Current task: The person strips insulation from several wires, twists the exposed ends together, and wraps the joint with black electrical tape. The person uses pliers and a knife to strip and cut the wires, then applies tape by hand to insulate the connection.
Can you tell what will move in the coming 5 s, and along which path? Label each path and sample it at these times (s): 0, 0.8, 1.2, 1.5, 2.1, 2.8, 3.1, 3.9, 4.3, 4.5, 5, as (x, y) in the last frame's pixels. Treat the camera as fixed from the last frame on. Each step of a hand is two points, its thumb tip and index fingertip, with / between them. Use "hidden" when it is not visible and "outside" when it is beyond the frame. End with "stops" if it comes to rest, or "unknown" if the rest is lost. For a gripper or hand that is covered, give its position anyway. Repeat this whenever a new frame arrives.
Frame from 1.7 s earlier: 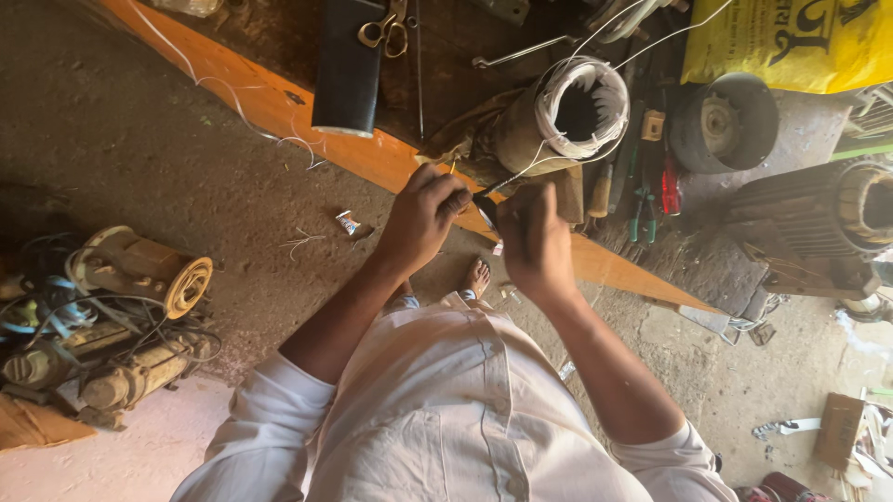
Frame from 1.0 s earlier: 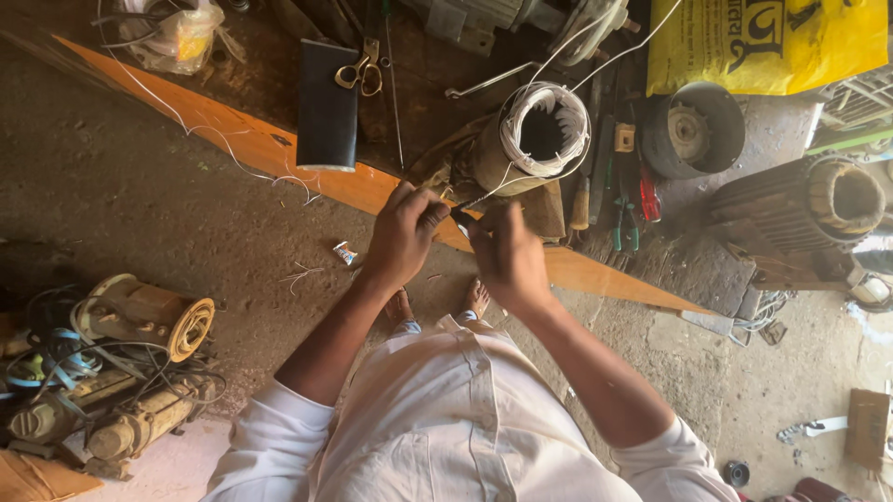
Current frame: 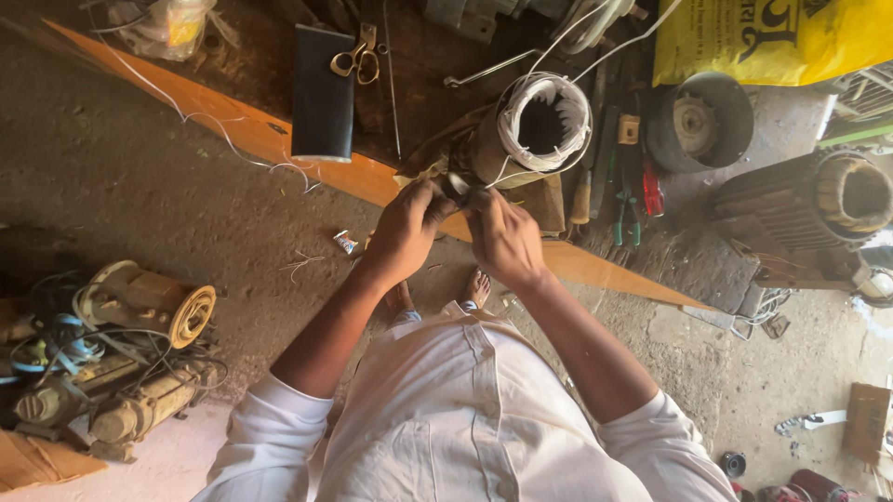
roll of black electrical tape: (455, 187) (467, 189) (469, 169) (484, 200) (486, 200) (469, 199) (478, 204) (500, 216) (513, 223) (516, 216) (474, 236)
twisted white wires with taped joint: (481, 190) (486, 191) (483, 187) (478, 193) (482, 187) (470, 189) (465, 182) (467, 173) (469, 193) (448, 202) (459, 207)
left hand: (453, 195)/(442, 195) (465, 197)/(448, 195) (469, 190)/(458, 193) (475, 188)/(459, 182) (477, 180)/(462, 182) (470, 178)/(450, 177) (465, 165)/(445, 167) (472, 155)/(463, 178) (481, 188)/(465, 177) (454, 230)/(425, 212) (455, 249)/(446, 236)
right hand: (469, 211)/(475, 202) (476, 218)/(484, 206) (504, 190)/(510, 174) (488, 202)/(501, 191) (490, 206)/(503, 193) (472, 207)/(470, 197) (465, 187)/(445, 195) (512, 314)/(495, 317) (517, 203)/(501, 179) (535, 203)/(507, 199) (481, 256)/(477, 249)

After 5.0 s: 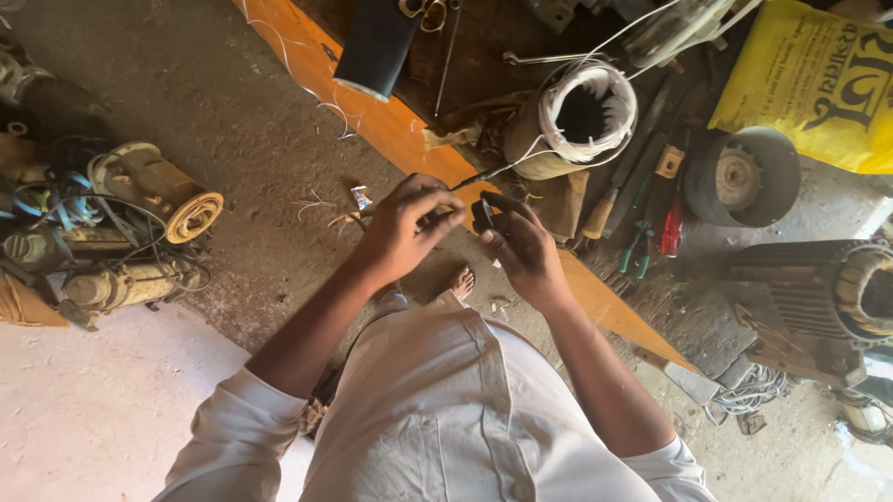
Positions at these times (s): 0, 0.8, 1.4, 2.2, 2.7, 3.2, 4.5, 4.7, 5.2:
roll of black electrical tape: (483, 213) (469, 198) (462, 164) (449, 163) (459, 168) (463, 183) (471, 157) (480, 185) (483, 160)
twisted white wires with taped joint: (477, 177) (489, 178) (491, 181) (481, 174) (493, 161) (489, 170) (492, 173) (489, 173) (496, 177)
left hand: (460, 218)/(455, 202) (456, 199)/(458, 181) (462, 183)/(452, 190) (462, 166)/(448, 185) (459, 186)/(462, 184) (459, 173)/(450, 176) (486, 159)/(474, 159) (470, 170)/(464, 162) (479, 182)/(467, 175)
right hand: (483, 234)/(482, 228) (474, 218)/(473, 196) (479, 211)/(498, 167) (475, 204)/(494, 170) (485, 170)/(485, 158) (462, 202)/(481, 186) (473, 196)/(491, 181) (492, 190)/(506, 182) (497, 188)/(527, 172)

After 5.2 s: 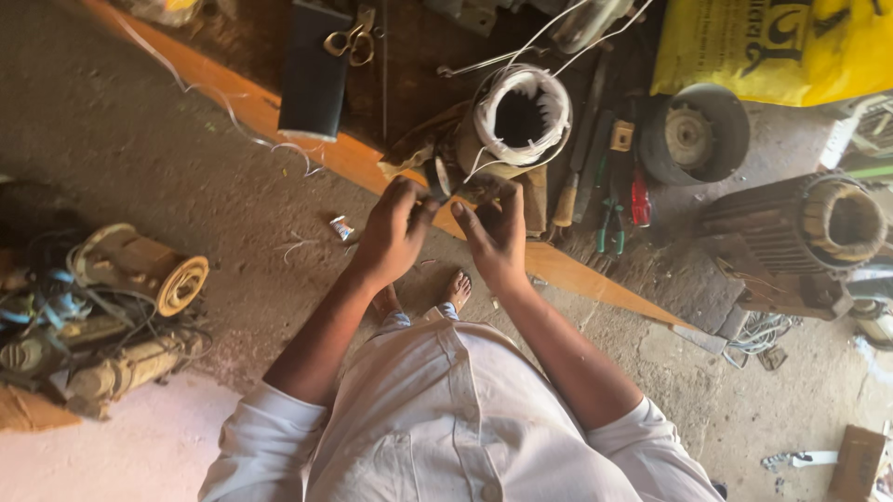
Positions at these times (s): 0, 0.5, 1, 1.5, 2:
roll of black electrical tape: (438, 177) (458, 203) (458, 188) (457, 174) (449, 151)
twisted white wires with taped joint: (455, 191) (451, 185) (457, 179) (463, 171) (444, 166)
left hand: (439, 199)/(426, 196) (443, 183)/(427, 178) (456, 165)/(443, 162) (463, 157)/(447, 158) (448, 163)/(435, 164)
right hand: (457, 202)/(482, 181) (471, 191)/(484, 181) (465, 202)/(468, 180) (473, 188)/(480, 167) (478, 158)/(476, 139)

